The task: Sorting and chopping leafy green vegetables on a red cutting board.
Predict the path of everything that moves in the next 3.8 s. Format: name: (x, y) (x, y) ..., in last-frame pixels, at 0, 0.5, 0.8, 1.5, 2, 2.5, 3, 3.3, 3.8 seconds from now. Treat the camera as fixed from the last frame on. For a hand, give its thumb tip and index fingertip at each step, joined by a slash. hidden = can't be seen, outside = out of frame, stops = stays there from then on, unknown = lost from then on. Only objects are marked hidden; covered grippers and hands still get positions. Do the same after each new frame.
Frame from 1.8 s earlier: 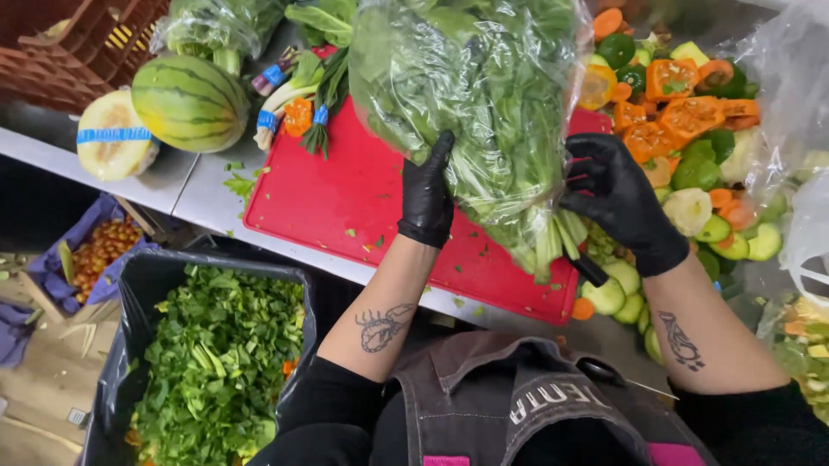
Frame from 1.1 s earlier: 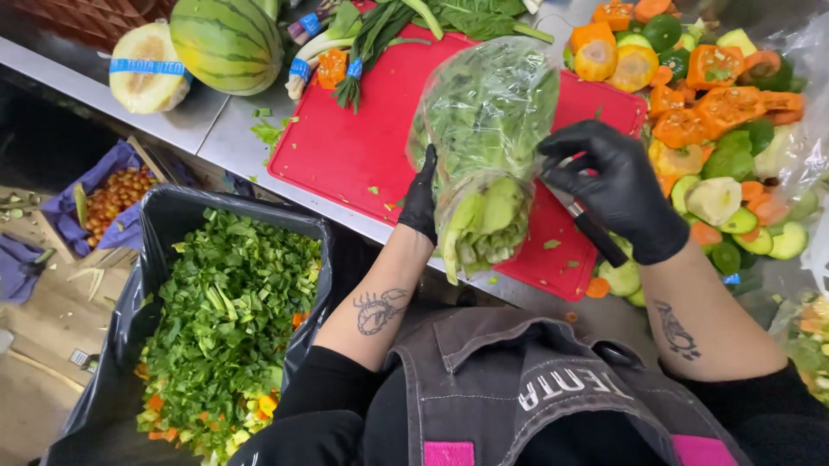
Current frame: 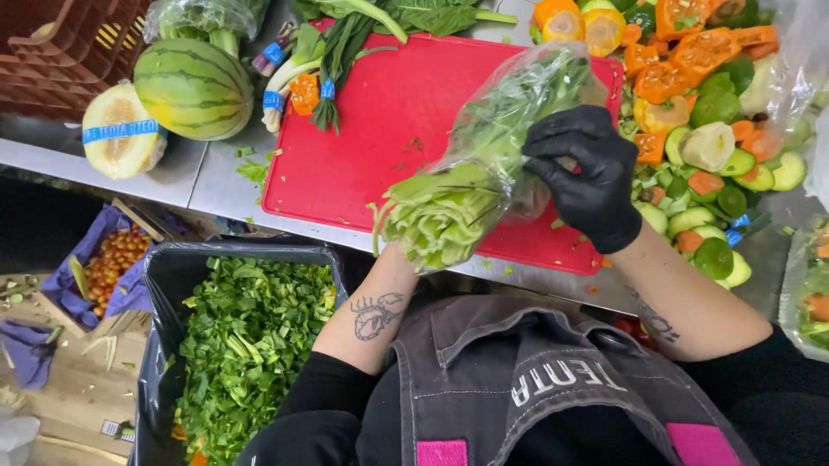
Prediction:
bunch of leafy chard: (486, 168) (526, 161) (529, 184) (568, 207) (559, 191) (548, 208) (529, 196) (540, 178) (573, 185)
clear plastic bag: (525, 116) (560, 177) (591, 169) (626, 190) (622, 163) (612, 186) (601, 184) (585, 183) (567, 231)
left hand: (450, 162)/(484, 165) (492, 198)/(451, 110) (497, 227)/(469, 143) (511, 242)/(495, 187) (514, 222)/(480, 170) (473, 213)/(448, 190) (452, 174)/(442, 175) (458, 149)/(466, 158) (512, 137)/(539, 148)
right hand: (523, 166)/(530, 156) (552, 105)/(563, 108) (536, 166)/(538, 162) (591, 268)/(598, 254) (565, 244)/(570, 221) (515, 276)/(519, 261) (575, 271)/(577, 246) (497, 285)/(486, 265) (560, 237)/(606, 143)

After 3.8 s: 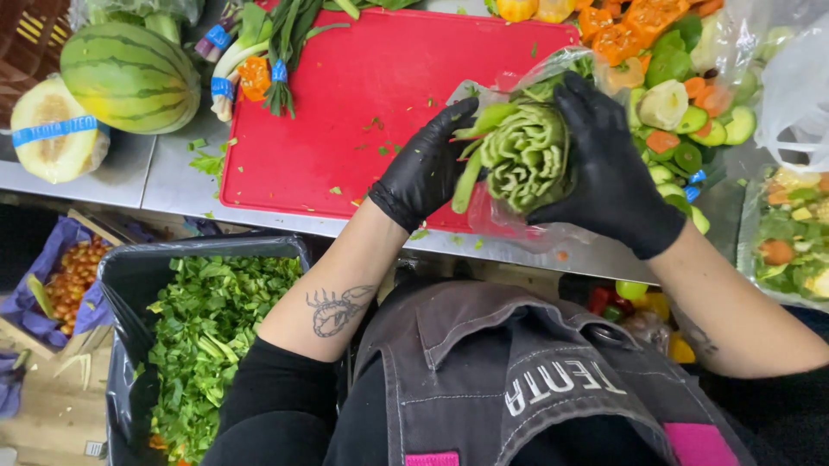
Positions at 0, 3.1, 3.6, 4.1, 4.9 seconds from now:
bunch of leafy chard: (528, 149) outside (460, 101) (416, 126) (390, 133)
clear plastic bag: (525, 194) hidden (651, 25) stops
left hand: (465, 104)/(494, 114) (624, 39)/(625, 35) (377, 143)/(402, 117) (345, 124)/(352, 98) (319, 131)/(305, 110)
right hand: (522, 204)/(556, 102) outside (622, 50)/(588, 33) (501, 187)/(495, 188) (451, 106)/(456, 84)

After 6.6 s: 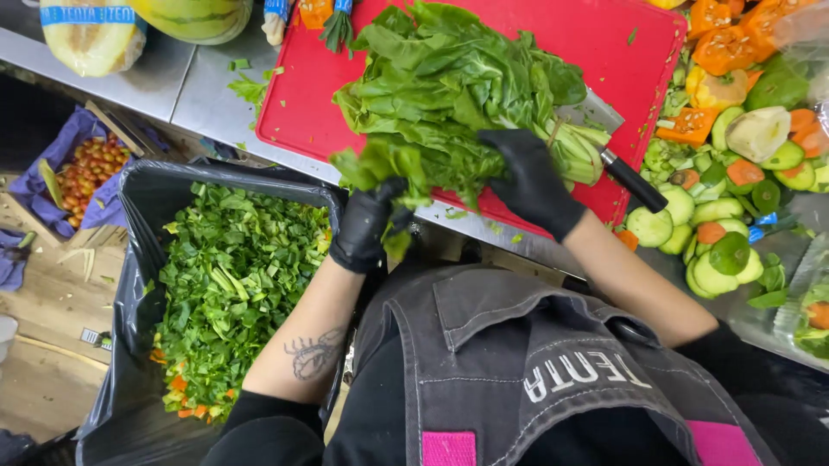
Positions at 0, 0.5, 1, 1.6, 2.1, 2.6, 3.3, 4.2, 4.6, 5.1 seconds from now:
bunch of leafy chard: (466, 104) (463, 102) (463, 121) (452, 116) (527, 88) (550, 88) (582, 78) (653, 79) (682, 90) (648, 112)
small handful of torn green leaves: (386, 175) hidden hidden hidden hidden outside stops
left hand: (409, 184)/(418, 180) outside unknown
right hand: (489, 180)/(485, 137) (634, 149)/(721, 106) (515, 129)/(557, 46) (511, 156)/(531, 115) (628, 107)/(622, 78) (663, 102)/(652, 77) (587, 165)/(680, 89) (697, 112)/(696, 82) (715, 107)/(722, 83) (654, 132)/(696, 104)

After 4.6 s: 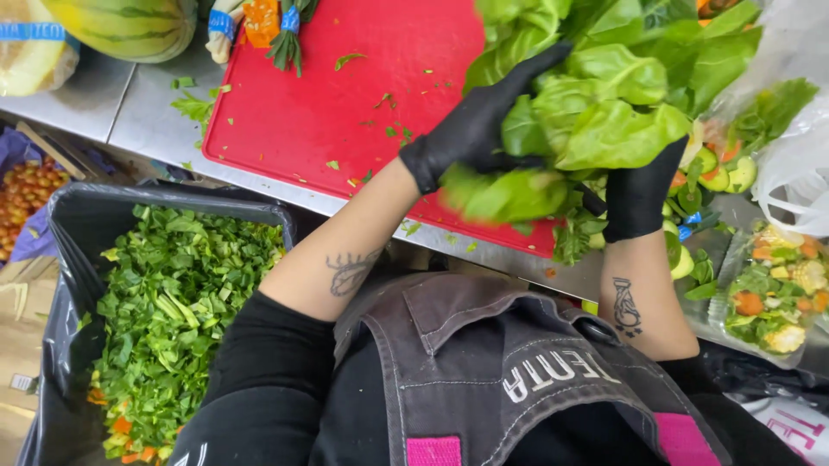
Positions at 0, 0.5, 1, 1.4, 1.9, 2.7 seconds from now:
bunch of leafy chard: (602, 97) (573, 117) (574, 123) (551, 122) (551, 125) (546, 131)
left hand: (547, 164)/(560, 49) (539, 158)/(553, 72) (515, 197)/(559, 172) (545, 123)/(558, 85) (535, 118)/(552, 82) (552, 132)/(577, 98)
right hand: (636, 114)/(641, 93) (584, 136)/(617, 110) (660, 103)/(660, 90) (623, 139)/(641, 103) (637, 127)/(636, 107) (631, 146)/(640, 121)

